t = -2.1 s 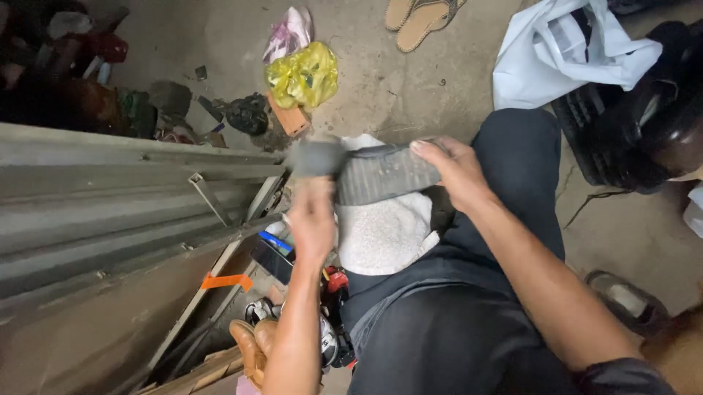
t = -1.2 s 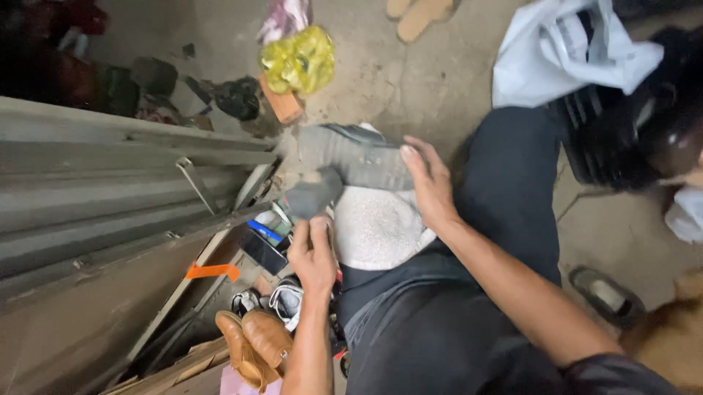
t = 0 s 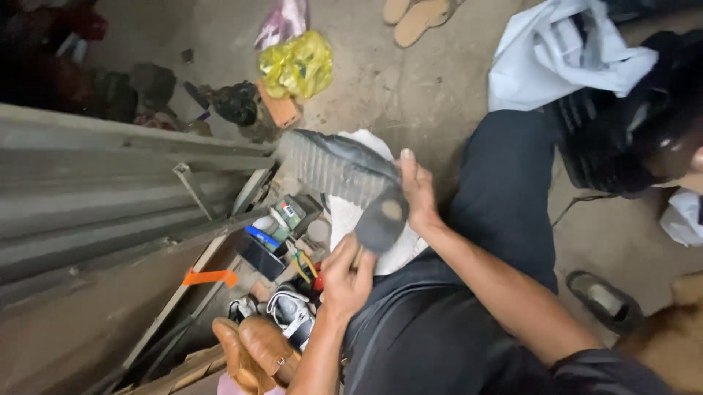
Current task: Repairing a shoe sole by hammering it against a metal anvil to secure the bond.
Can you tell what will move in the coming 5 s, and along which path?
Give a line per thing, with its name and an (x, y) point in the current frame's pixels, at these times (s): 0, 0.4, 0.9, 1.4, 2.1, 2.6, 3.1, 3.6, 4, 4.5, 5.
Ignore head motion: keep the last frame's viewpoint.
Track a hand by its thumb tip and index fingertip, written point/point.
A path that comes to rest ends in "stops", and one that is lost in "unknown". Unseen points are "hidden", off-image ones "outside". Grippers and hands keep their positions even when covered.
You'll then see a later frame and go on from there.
rubber mallet with wooden handle: (381, 222) (382, 193) (358, 183) (326, 166) (292, 146) (275, 159) (293, 190) (318, 184) (335, 186) (340, 188) (335, 192)
black shoe with ribbed sole: (338, 170) (337, 166) (374, 176) (383, 179) (385, 179) stops
left hand: (365, 249)/(371, 250) (373, 222)/(366, 205) (356, 208)/(350, 201) (328, 194)/(331, 203) (298, 174)/(310, 179) (280, 181)/(292, 183) (301, 213)/(303, 205) (321, 210)/(327, 213) (337, 214)/(335, 208) (338, 219)/(331, 204) (336, 225)/(331, 212)
right hand: (406, 152)/(386, 169) (403, 147)/(386, 169) (427, 150)/(410, 169) (437, 146)/(425, 164) (449, 149)/(435, 163) (447, 148)/(445, 155) (454, 151)/(439, 164) (454, 152)/(438, 165) (451, 152)/(433, 168) (452, 155)/(435, 170) (446, 157)/(434, 168)

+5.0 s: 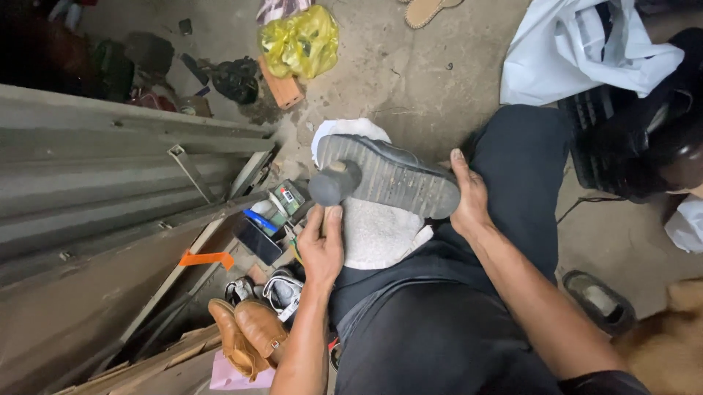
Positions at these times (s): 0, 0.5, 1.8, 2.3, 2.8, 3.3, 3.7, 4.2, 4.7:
rubber mallet with wooden handle: (334, 183) (342, 181) (338, 183) (336, 180) (332, 184) (337, 182) (309, 173) (329, 183) (323, 182)
black shoe with ribbed sole: (390, 176) (391, 176) (389, 177) (389, 175) (388, 176) (388, 176) (375, 167) (375, 165) (366, 162)
left hand: (333, 217)/(329, 203) (340, 214)/(333, 197) (338, 214)/(335, 201) (337, 207)/(332, 191) (334, 212)/(330, 199) (335, 210)/(334, 199) (316, 195)/(322, 206) (332, 205)/(335, 205) (325, 205)/(324, 222)
right hand: (451, 153)/(437, 163) (451, 154)/(442, 157) (446, 155)/(448, 153) (445, 154)/(447, 151) (445, 150)/(446, 152) (452, 153)/(448, 154) (439, 138)/(422, 153) (427, 137)/(411, 147) (385, 171)/(392, 146)

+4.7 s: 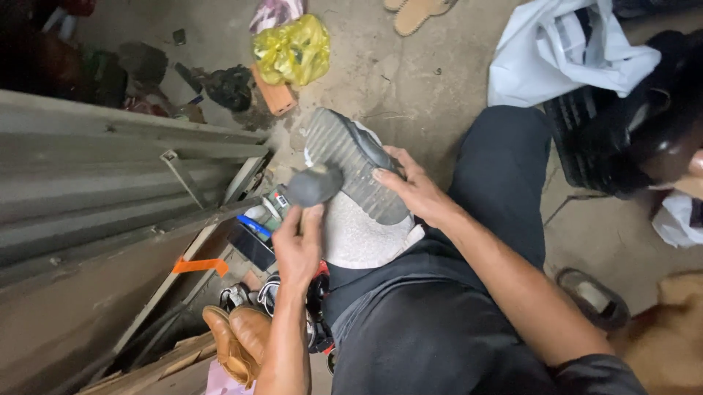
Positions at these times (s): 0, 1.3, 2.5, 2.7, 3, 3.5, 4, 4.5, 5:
rubber mallet with wooden handle: (314, 185) (327, 197) (327, 215) (333, 216) (343, 209) (339, 218) (346, 214) (350, 215) (353, 209)
black shoe with ribbed sole: (356, 165) (351, 139) (359, 137) (360, 138) (361, 135) (361, 135) (363, 134) (365, 136) (370, 138)
left hand: (317, 208)/(316, 224) (324, 218)/(328, 225) (331, 238)/(333, 231) (336, 238)/(338, 240) (340, 232)/(342, 218) (340, 243)/(336, 262) (343, 238)/(346, 236) (347, 242)/(350, 236) (345, 237)/(348, 226)
right hand: (375, 172)/(381, 148) (355, 161)/(375, 138) (364, 160)/(395, 149) (370, 162)/(387, 149) (360, 158)/(389, 144) (372, 161)/(394, 152) (373, 161)/(399, 152) (371, 161)/(398, 152) (374, 163)/(405, 155)

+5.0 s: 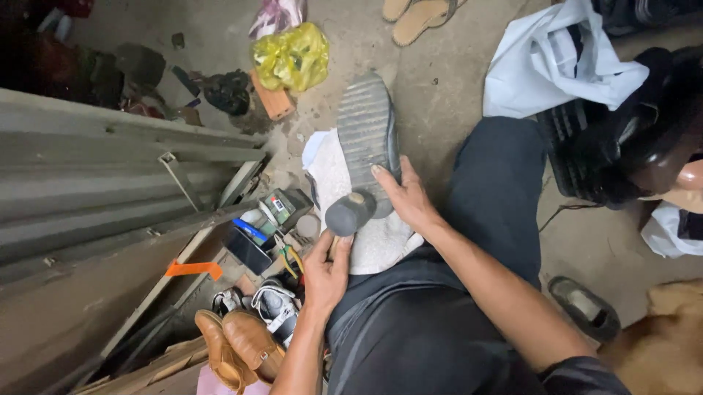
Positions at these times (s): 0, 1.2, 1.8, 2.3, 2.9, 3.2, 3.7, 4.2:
rubber mallet with wooden handle: (350, 213) (339, 205) (340, 196) (336, 191) (339, 190) (339, 191) (337, 195) (349, 197)
black shoe with ribbed sole: (368, 143) (365, 149) (366, 149) (367, 150) (368, 151) (369, 152) (374, 163) (377, 164)
left hand: (343, 241)/(346, 230) (337, 230)/(342, 236) (338, 224)/(341, 219) (337, 214)/(339, 215) (338, 217)/(337, 204) (338, 219)/(337, 205) (335, 224)/(333, 209) (347, 220)/(341, 205)
right hand: (373, 167)/(402, 160) (376, 172)/(402, 159) (380, 178)/(402, 162) (379, 176)/(402, 162) (381, 177)/(402, 162) (383, 179)/(403, 164) (388, 186)/(407, 170) (390, 187)/(409, 171)

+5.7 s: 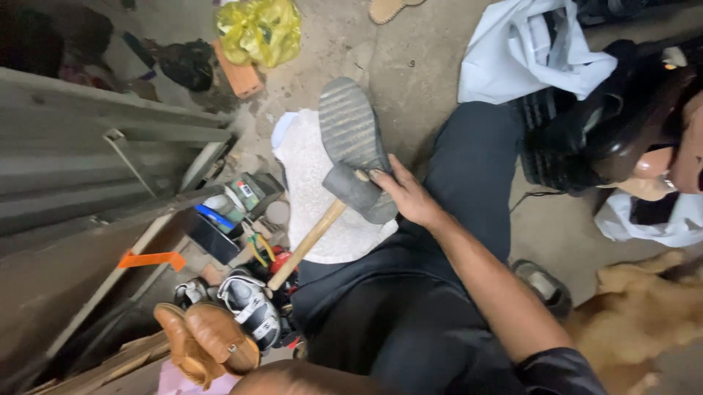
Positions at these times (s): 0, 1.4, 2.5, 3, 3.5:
rubber mallet with wooden handle: (351, 191) (353, 193) (287, 218) (133, 350) (306, 197)
black shoe with ribbed sole: (354, 140) (353, 144) (330, 161) (326, 185) (330, 193)
left hand: outside/(170, 383) (404, 310)/(401, 300) (297, 246)/(289, 237) (189, 363)/(207, 369) (308, 216)/(307, 212)
right hand: (376, 170)/(390, 154) (376, 176)/(391, 161) (370, 189)/(368, 164) (368, 219)/(350, 184) (359, 209)/(362, 174)

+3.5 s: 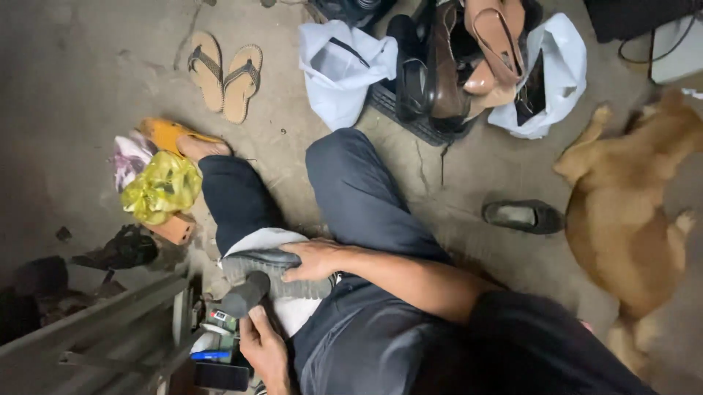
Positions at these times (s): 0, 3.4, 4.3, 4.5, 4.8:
rubber mallet with wooden handle: (246, 295) (246, 275) (222, 320) (250, 293) (239, 292)
black shoe with ribbed sole: (279, 272) (416, 105) hidden hidden hidden
black shoe with ribbed sole: (523, 216) (467, 218) (216, 241) (256, 260) (251, 255)
left hand: (254, 310)/(259, 305) (257, 289)/(256, 305) (234, 327)/(238, 329) (262, 311)/(261, 307) (249, 316)/(252, 312)
right hand: (283, 278)/(280, 245) (459, 208)/(448, 211) (275, 225)/(268, 211) (297, 245)/(291, 241) (262, 262)/(285, 238)

